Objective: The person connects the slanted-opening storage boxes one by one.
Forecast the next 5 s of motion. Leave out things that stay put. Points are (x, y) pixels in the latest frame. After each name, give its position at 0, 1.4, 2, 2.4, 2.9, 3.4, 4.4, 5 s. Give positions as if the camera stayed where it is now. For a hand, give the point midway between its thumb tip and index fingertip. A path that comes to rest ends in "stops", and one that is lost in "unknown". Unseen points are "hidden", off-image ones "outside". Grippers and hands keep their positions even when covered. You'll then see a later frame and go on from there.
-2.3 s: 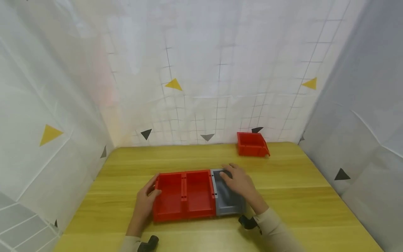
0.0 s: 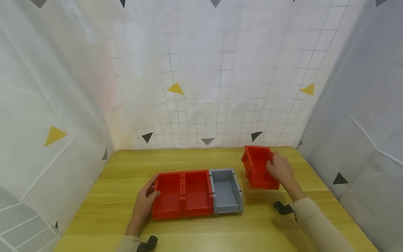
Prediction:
red slanted-opening storage box: (261, 168) (256, 181) stops
right hand: (275, 162) (268, 174) (268, 175) (268, 175) (268, 176) (252, 162) (244, 164) (243, 165)

